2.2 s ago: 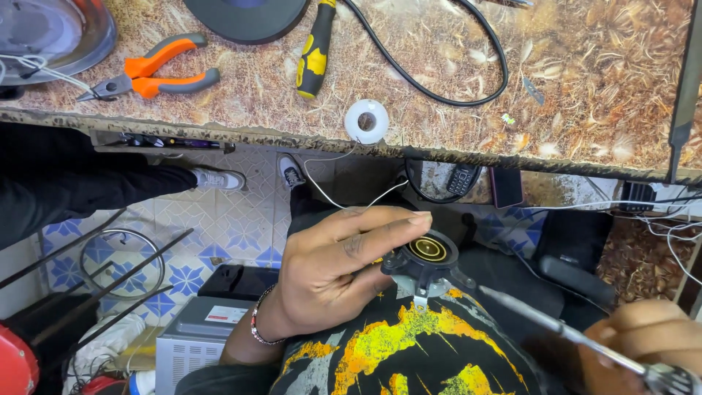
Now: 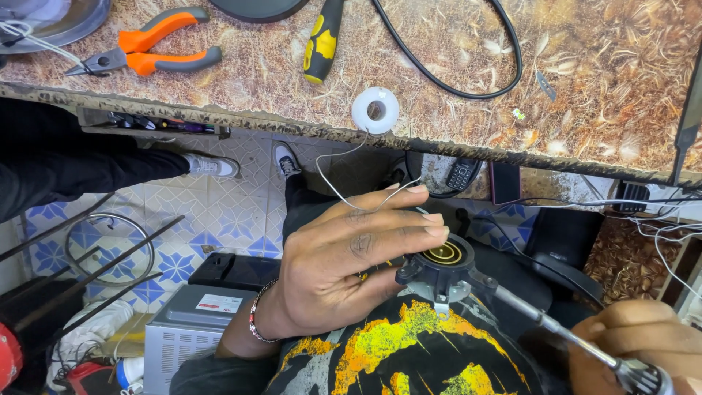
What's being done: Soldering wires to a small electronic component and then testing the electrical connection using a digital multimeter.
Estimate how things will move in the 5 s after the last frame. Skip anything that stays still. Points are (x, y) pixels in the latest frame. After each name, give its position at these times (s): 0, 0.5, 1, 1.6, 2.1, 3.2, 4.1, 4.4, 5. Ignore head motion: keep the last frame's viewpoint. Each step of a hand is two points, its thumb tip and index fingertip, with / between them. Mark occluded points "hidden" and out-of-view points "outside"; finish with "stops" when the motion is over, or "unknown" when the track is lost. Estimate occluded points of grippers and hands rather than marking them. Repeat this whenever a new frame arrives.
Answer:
round black kettle connector with brass rings: (442, 267) (446, 269) (448, 272) (450, 276) (450, 285) (455, 294) (458, 296) (461, 295) (452, 276)
soldering iron: (592, 351) (592, 352) (596, 360) (592, 364) (588, 373) (576, 378) (588, 378) (625, 369) (616, 216)
left hand: (408, 262)/(433, 234) (411, 262)/(437, 239) (415, 272)/(435, 245) (416, 282)/(441, 249) (412, 286)/(439, 263) (419, 292)/(441, 272) (424, 293)/(447, 275) (426, 290)/(448, 274) (444, 283)/(446, 253)
right hand: (603, 318)/(658, 319) (584, 311)/(604, 359) (647, 331)/(694, 323) (622, 323)/(660, 319) (663, 337)/outside (646, 336)/(680, 359) (701, 392)/outside outside (628, 234)/(631, 218)

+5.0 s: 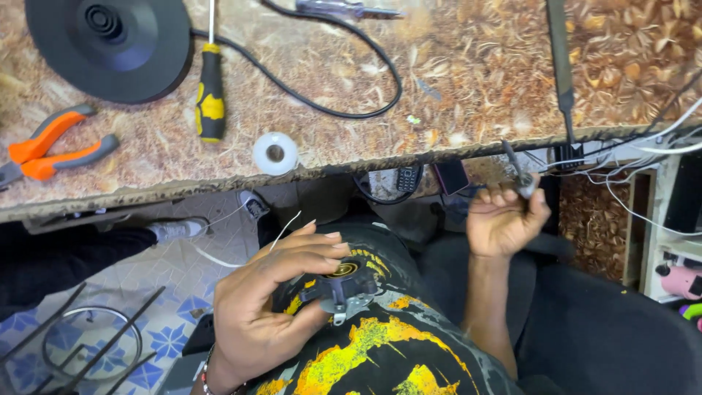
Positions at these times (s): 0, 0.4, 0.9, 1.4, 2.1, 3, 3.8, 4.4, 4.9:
round black kettle connector with brass rings: (343, 285) (367, 282) (361, 303) (334, 290) (295, 288) (320, 337) (317, 341) (323, 344) (327, 342)
soldering iron: (523, 181) (589, 156) hidden hidden hidden hidden hidden hidden hidden
left hand: (339, 293)/(331, 266) (349, 292)/(356, 260) (361, 321)/(366, 283) (317, 293)/(347, 261) (308, 329)/(301, 264) (323, 337)/(318, 325) (336, 343)/(302, 336) (352, 345)/(311, 340) (355, 341)/(310, 338)
right hand: (538, 194)/(535, 180) (611, 169)/(607, 149) outside outside (420, 92)/(426, 105) (394, 329)/(375, 331) (385, 347)/(375, 340) (382, 336)/(367, 339) (389, 343)/(402, 349)

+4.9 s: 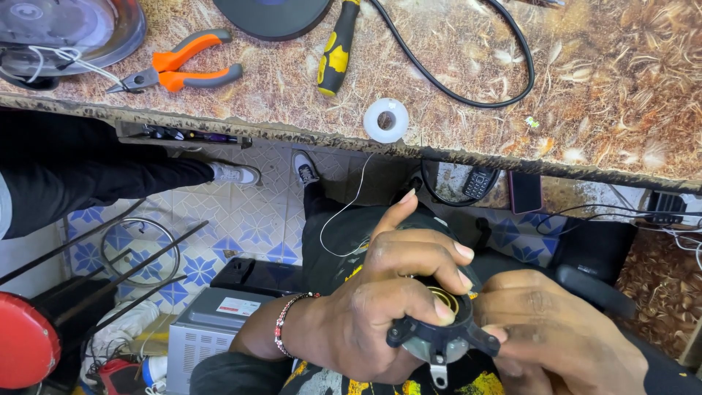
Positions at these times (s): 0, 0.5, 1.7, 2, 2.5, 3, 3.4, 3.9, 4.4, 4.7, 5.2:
round black kettle connector with brass rings: (442, 325) (439, 329) (446, 333) (447, 332) (435, 335) (438, 337) (442, 337) (436, 331) (441, 328) (443, 328) (449, 345)
left hand: (468, 333)/(432, 316) (456, 343)/(433, 326) (471, 345)/(443, 327) (456, 337)/(439, 331) (449, 351)/(422, 328) (470, 353)/(427, 333) (454, 342)/(429, 331) (452, 335)/(428, 330) (453, 337)/(432, 326) (467, 343)/(433, 327) (452, 363)/(446, 341)
right hand: (501, 346)/(504, 356) (495, 350)/(477, 351) (497, 337)/(470, 352) (508, 336)/(486, 341) (490, 353)/(479, 345) (489, 360)/(475, 327) (511, 348)/(487, 347) (511, 360)/(489, 353) (503, 348)/(473, 351) (493, 363)/(478, 337) (519, 361)/(492, 346)

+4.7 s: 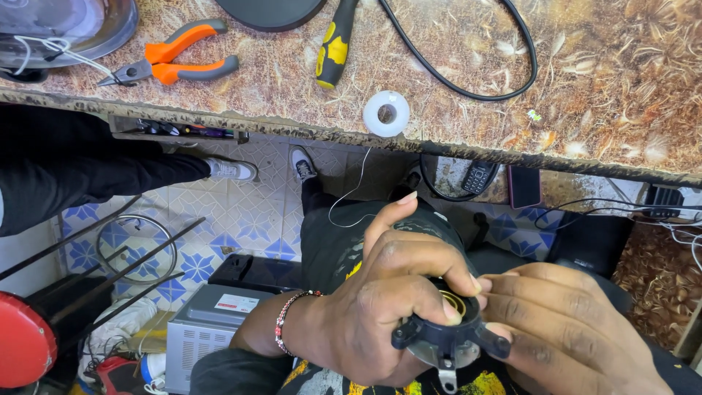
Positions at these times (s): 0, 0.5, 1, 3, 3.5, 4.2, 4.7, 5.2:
round black kettle connector with brass rings: (449, 326) (454, 343) (450, 341) (449, 345) (450, 349) (452, 341) stops
left hand: (472, 342)/(438, 325) (457, 361)/(450, 339) (457, 363)/(436, 336) (446, 358)/(441, 333) (450, 364)/(443, 339) (456, 365)/(443, 337) (444, 350)/(437, 330) (451, 364)/(441, 333)
right hand: (497, 361)/(482, 335) (522, 358)/(495, 343) (558, 392)/(564, 361) unknown

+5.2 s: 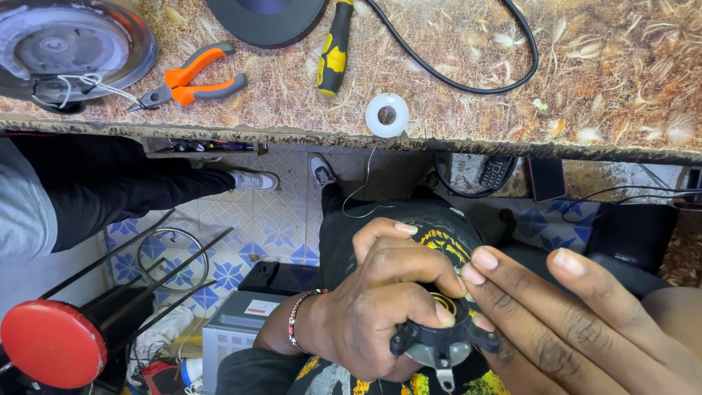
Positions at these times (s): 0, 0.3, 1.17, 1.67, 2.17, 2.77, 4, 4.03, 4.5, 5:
round black kettle connector with brass rings: (443, 328) (444, 328) (438, 332) (439, 342) (427, 340) (435, 337) (414, 273) (415, 274) (414, 272) (346, 245)
small grey metal blade: hidden hidden hidden hidden (485, 350) hidden hidden hidden (538, 78) (538, 78)
left hand: (448, 352)/(435, 322) (446, 348)/(437, 320) (441, 346)/(431, 322) (437, 357)/(429, 332) (436, 343)/(413, 331) (442, 344)/(426, 330) (440, 301)/(414, 246) (443, 300)/(415, 248) (434, 299)/(409, 246) (367, 271)/(342, 227)
right hand: (490, 348)/(465, 277) (492, 348)/(463, 300) (502, 365)/(463, 306) (510, 349)/(485, 307) (524, 353)/(503, 314) (530, 361)/(505, 308) (553, 85)/(549, 78) (553, 86)/(548, 78) outside outside

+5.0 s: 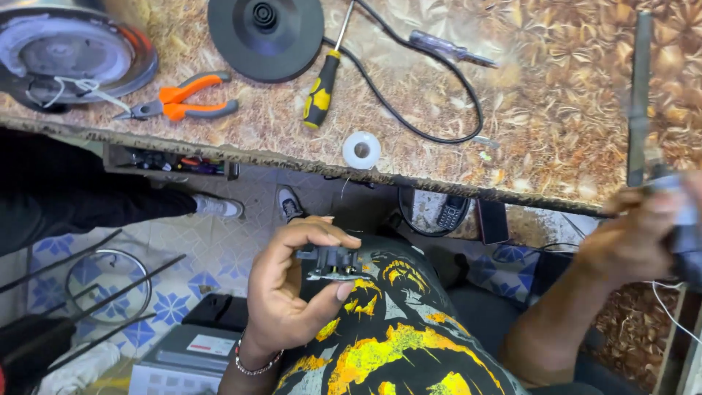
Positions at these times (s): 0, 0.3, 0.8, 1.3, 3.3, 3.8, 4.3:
round black kettle connector with brass rings: (333, 261) (294, 239) (312, 262) (314, 265) (350, 304) stops
soldering iron: (664, 187) (461, 221) (435, 222) (436, 220) (541, 375) (521, 363) (534, 368)
left hand: (350, 285)/(331, 245) (304, 260)/(303, 226) (315, 278)/(323, 246) (320, 285)/(325, 250) (326, 318)/(367, 287) (337, 314)/(366, 286) (344, 308)/(366, 281)
right hand: (624, 212)/(628, 193) (474, 212)/(458, 215) (443, 207)/(430, 214) (443, 206)/(431, 212) (565, 331)/(566, 334) (546, 318)/(561, 308) (561, 320)/(573, 308)

